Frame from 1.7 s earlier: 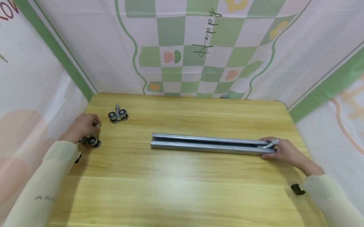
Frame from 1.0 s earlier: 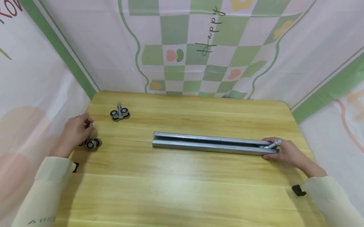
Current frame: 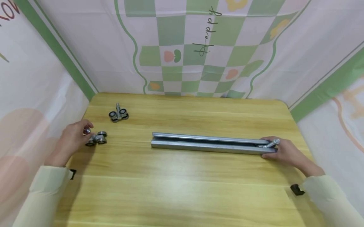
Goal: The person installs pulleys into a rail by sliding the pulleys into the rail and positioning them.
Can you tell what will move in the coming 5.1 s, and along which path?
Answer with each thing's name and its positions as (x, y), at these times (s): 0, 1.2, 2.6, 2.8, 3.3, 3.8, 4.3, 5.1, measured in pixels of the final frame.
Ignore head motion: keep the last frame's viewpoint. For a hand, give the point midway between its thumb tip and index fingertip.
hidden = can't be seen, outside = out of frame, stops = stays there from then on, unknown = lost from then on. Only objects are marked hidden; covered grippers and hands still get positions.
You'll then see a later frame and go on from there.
metal four-wheel pulley with bolt: (96, 137) (97, 137) (133, 139) (139, 139) (145, 140) (151, 139) (158, 139) (176, 140)
left hand: (101, 131) (104, 137) (139, 138) (144, 137) (154, 138) (161, 138) (165, 137) (179, 136)

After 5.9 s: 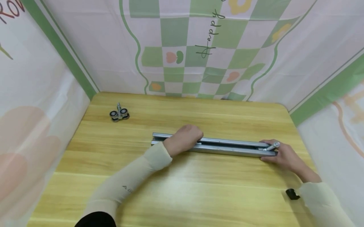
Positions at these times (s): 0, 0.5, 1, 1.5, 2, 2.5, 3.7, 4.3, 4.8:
metal four-wheel pulley with bolt: (198, 143) (209, 144) (216, 144) (219, 144) (219, 145) (218, 145) (216, 143) stops
left hand: (202, 139) (214, 140) (223, 141) (226, 140) (226, 141) (225, 141) (175, 105) (135, 97) (127, 100)

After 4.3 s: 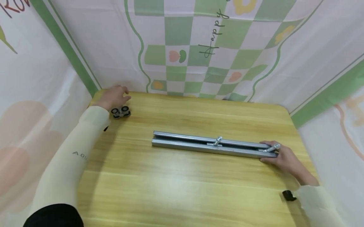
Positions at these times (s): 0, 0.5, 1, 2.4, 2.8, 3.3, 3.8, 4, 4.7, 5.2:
metal four-wheel pulley with bolt: (121, 112) (121, 112) (121, 112) (121, 114) (121, 116) (122, 119) (122, 119) (122, 119) (122, 119) (123, 122)
left hand: (137, 95) (129, 98) (127, 104) (132, 102) (131, 105) (129, 113) (127, 118) (127, 118) (128, 118) (129, 121)

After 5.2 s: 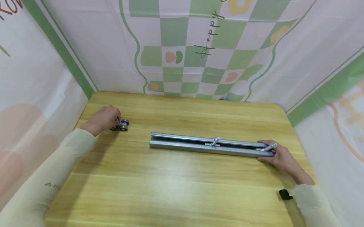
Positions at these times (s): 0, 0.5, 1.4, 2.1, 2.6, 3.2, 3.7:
metal four-wheel pulley with bolt: (120, 124) (129, 131) (144, 138) (151, 138) (154, 138) (157, 138) (161, 139)
left hand: (126, 123) (135, 129) (149, 136) (157, 136) (160, 137) (163, 138) (166, 139)

